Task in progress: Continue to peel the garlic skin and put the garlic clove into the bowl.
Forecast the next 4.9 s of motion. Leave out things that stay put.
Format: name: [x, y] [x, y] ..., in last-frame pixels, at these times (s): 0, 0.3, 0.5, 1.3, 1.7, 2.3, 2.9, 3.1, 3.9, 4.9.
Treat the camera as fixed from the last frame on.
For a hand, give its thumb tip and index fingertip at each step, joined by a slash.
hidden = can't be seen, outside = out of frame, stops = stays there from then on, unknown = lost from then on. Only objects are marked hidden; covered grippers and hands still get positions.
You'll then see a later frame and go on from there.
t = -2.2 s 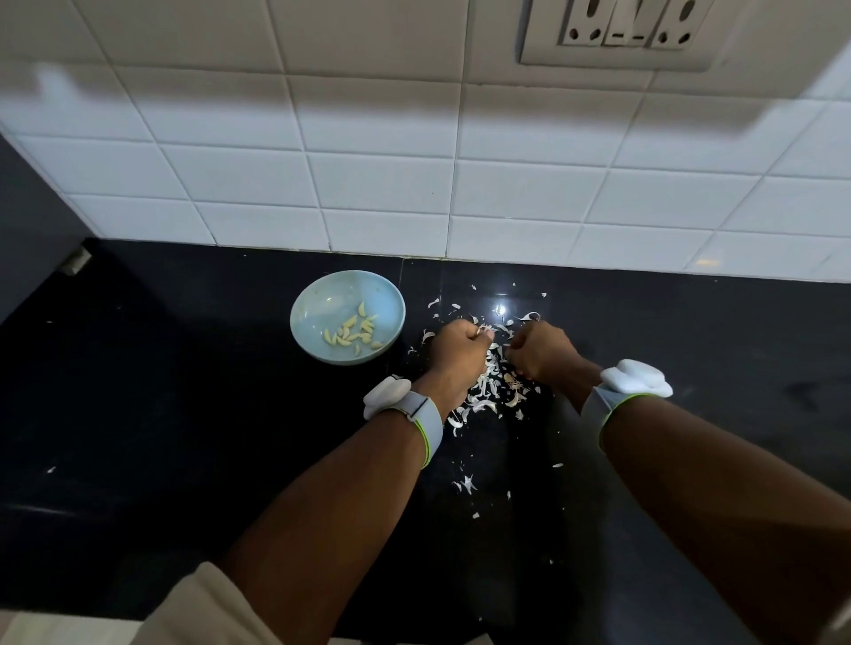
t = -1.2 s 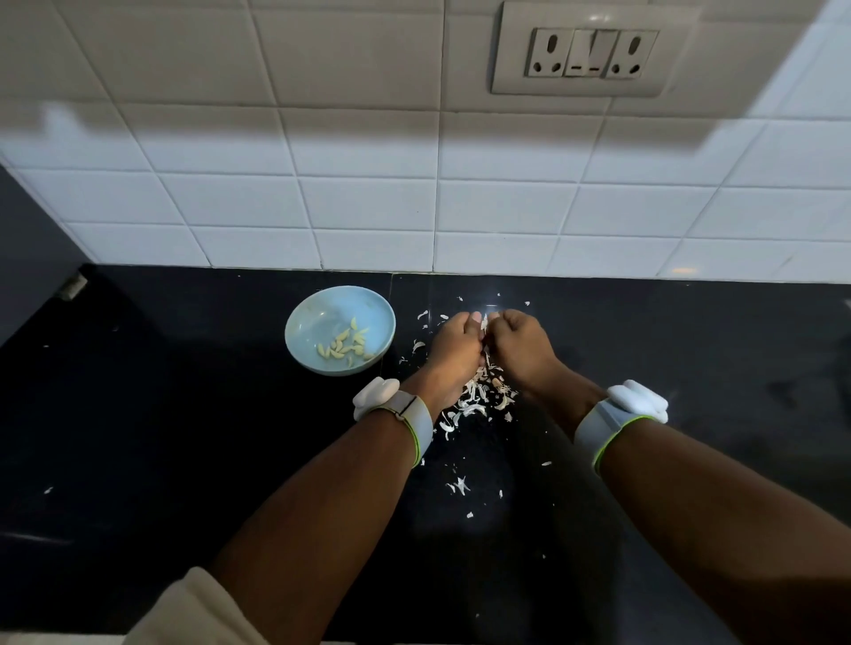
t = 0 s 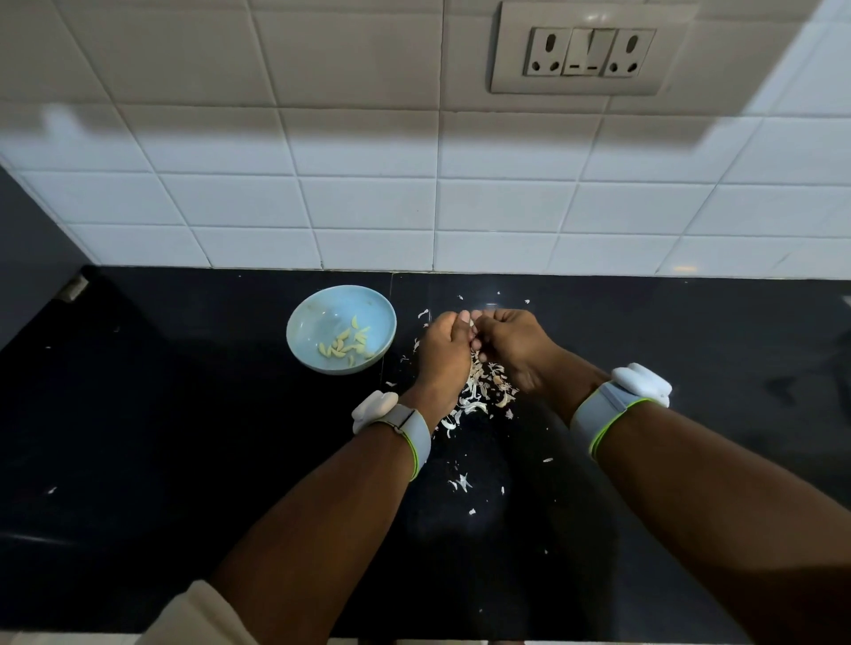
left hand: [462, 314]/[473, 335] [459, 316]/[466, 333] [459, 323]/[466, 329] [455, 357]/[436, 376] [419, 354]/[404, 334] [428, 333]/[429, 332] [464, 321]/[461, 347] [479, 334]/[468, 352] [471, 314]/[471, 318] [371, 272]/[383, 310]
right hand: [474, 316]/[470, 331] [473, 325]/[464, 330] [474, 325]/[474, 324] [493, 335]/[501, 353] [478, 326]/[481, 323] [480, 317]/[472, 317] [498, 299]/[498, 329] [499, 298]/[486, 327] [480, 318]/[474, 316] [407, 320]/[409, 320]

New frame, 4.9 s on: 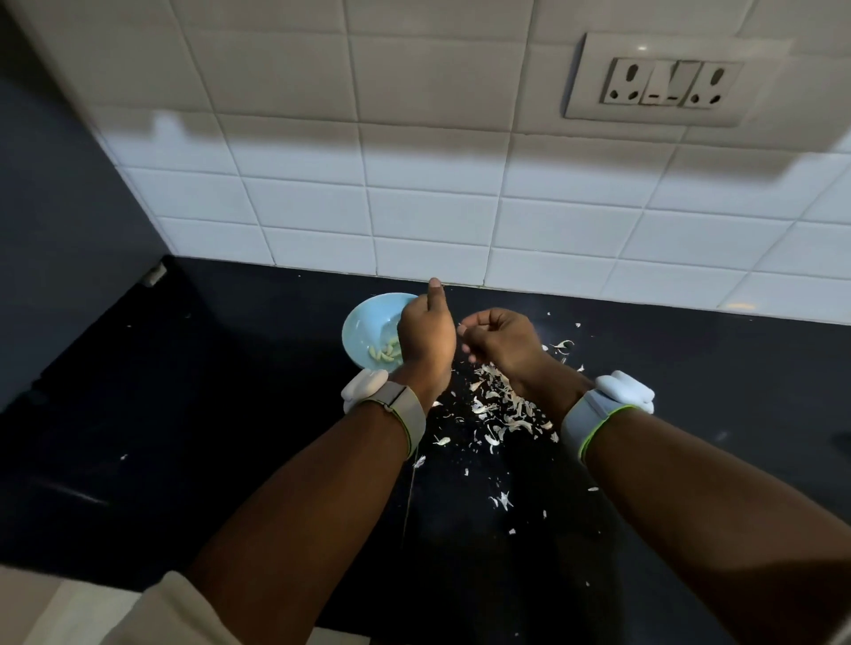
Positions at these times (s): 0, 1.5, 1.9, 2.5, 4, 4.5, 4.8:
pale garlic clove: hidden hidden hidden hidden [507, 344] [512, 349] [507, 362]
left hand: [433, 282]/[442, 320] [487, 358]/[491, 376] [513, 352]/[516, 370] [519, 355]/[524, 368] [504, 340]/[506, 349] [497, 349]/[507, 359] [498, 369]/[511, 375]
right hand: [462, 332]/[463, 332] [535, 360]/[530, 363] [554, 380]/[555, 378] [553, 374]/[549, 378] [514, 351]/[500, 349] [523, 349]/[515, 345] [532, 356]/[525, 348]

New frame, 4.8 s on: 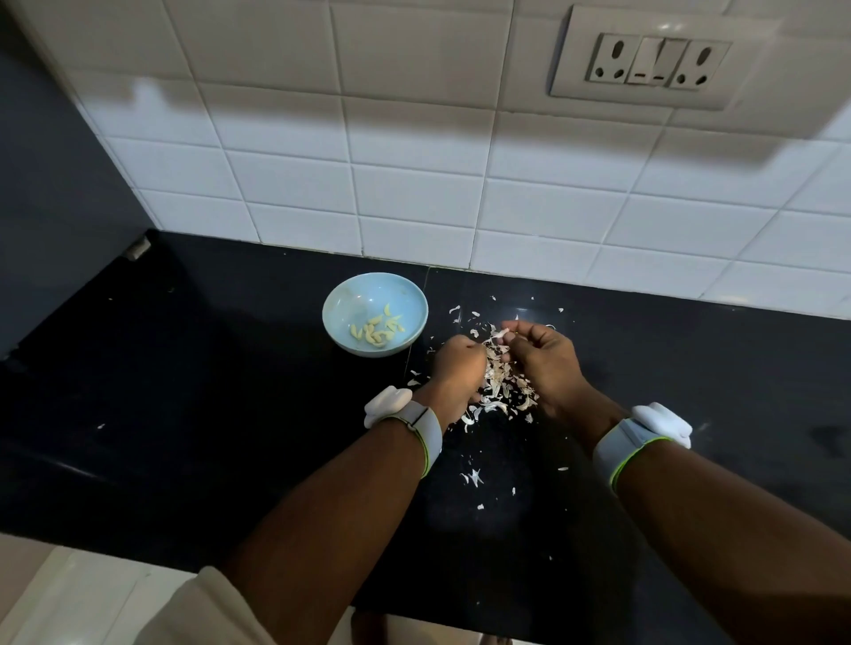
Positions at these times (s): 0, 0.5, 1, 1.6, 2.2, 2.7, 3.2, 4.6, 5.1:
pale garlic clove: [484, 343] [492, 335] [491, 332] stops
left hand: [475, 349]/[487, 356] [482, 329]/[491, 348] [480, 323]/[479, 345] [485, 314]/[483, 340] [482, 315]/[477, 339] [490, 315]/[492, 340] [482, 313]/[495, 339] [489, 323]/[498, 329] [488, 323]/[502, 330]
right hand: [508, 337]/[502, 329] [499, 341]/[493, 342] [497, 337]/[487, 346] [499, 323]/[486, 346] [495, 323]/[481, 343] [505, 332]/[497, 347] [506, 332]/[505, 334] [505, 327]/[495, 326] [512, 325]/[505, 322]

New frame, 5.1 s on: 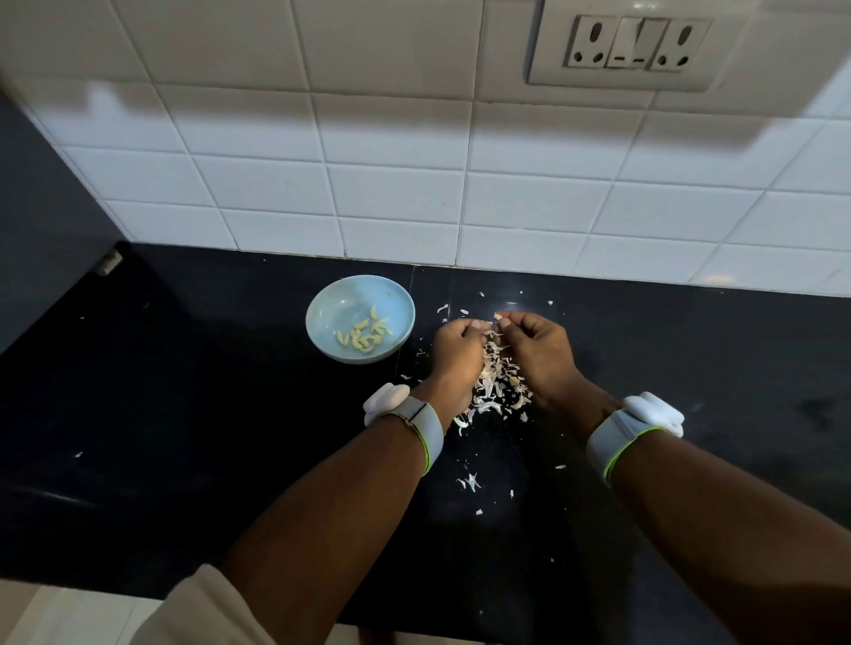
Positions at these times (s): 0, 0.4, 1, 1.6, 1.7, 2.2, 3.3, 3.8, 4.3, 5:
pale garlic clove: [485, 328] [489, 325] [492, 323] [497, 320] [498, 320] [501, 318] [495, 327] [493, 331] [483, 329] [496, 326]
left hand: [477, 323]/[492, 329] [486, 327]/[489, 329] [489, 325]/[490, 328] [481, 321]/[487, 328] [481, 319]/[487, 332] [490, 318]/[494, 327] [490, 329]/[491, 330] [491, 335]/[490, 334] [474, 327]/[486, 338] [492, 325]/[497, 333]

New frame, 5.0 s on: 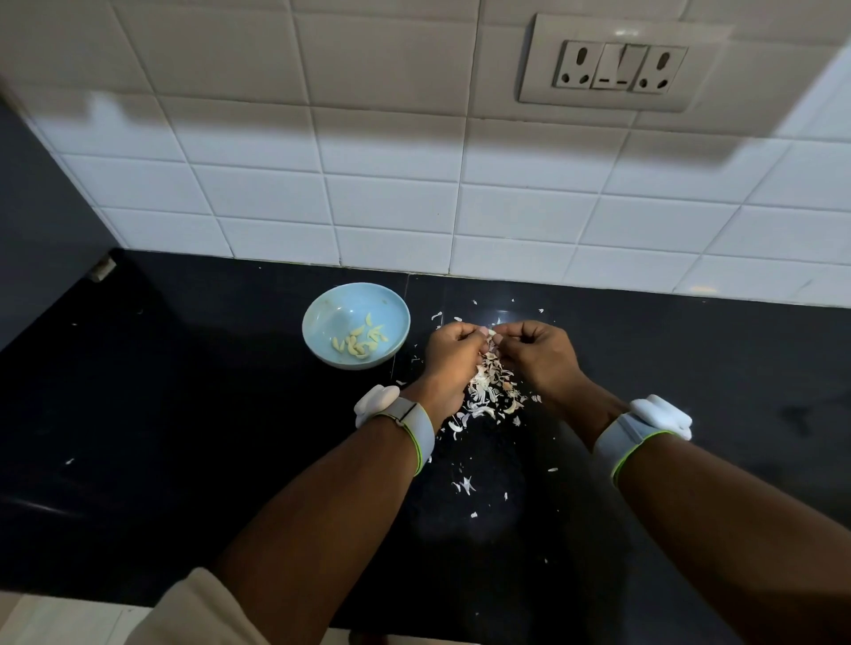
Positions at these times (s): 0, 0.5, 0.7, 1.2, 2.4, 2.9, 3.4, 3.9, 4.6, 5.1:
left hand: [486, 331]/[490, 339] [487, 334]/[492, 337] [491, 331]/[493, 334] [485, 327]/[487, 337] [472, 322]/[478, 345] [478, 319]/[484, 338] [486, 326]/[486, 340] [477, 318]/[480, 340] [479, 325]/[488, 331] [478, 322]/[480, 325]

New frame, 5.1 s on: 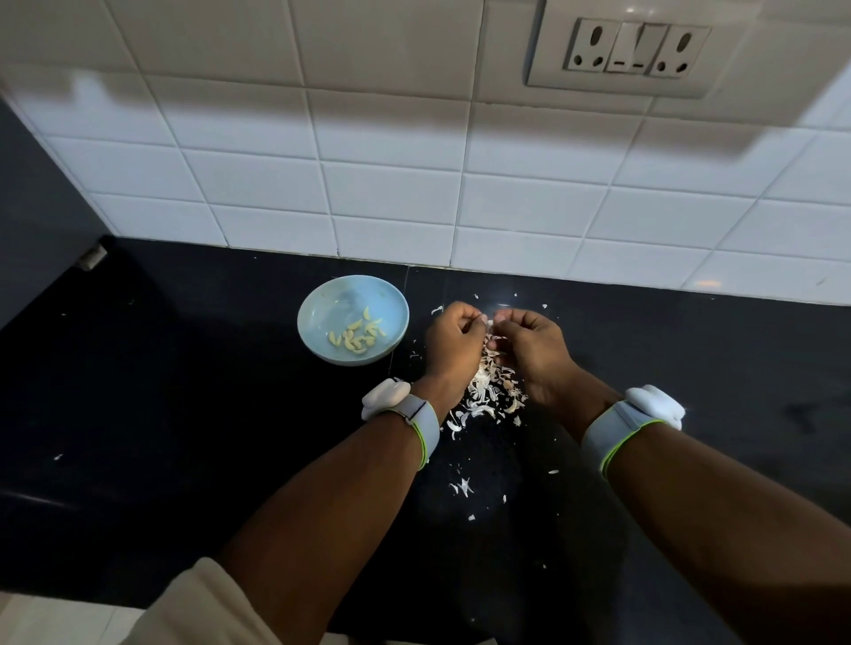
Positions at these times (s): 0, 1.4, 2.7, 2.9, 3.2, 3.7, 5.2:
left hand: [480, 319]/[482, 321] [486, 322]/[481, 330] [456, 362]/[447, 368] [452, 352]/[449, 363] [447, 358]/[465, 347] [444, 370]/[474, 345] [407, 381]/[418, 365]
right hand: [497, 322]/[495, 319] [496, 331]/[486, 330] [395, 296]/[387, 295] [447, 312]/[439, 316] [502, 365]/[504, 373] [509, 367]/[499, 365] [440, 359]/[438, 362]

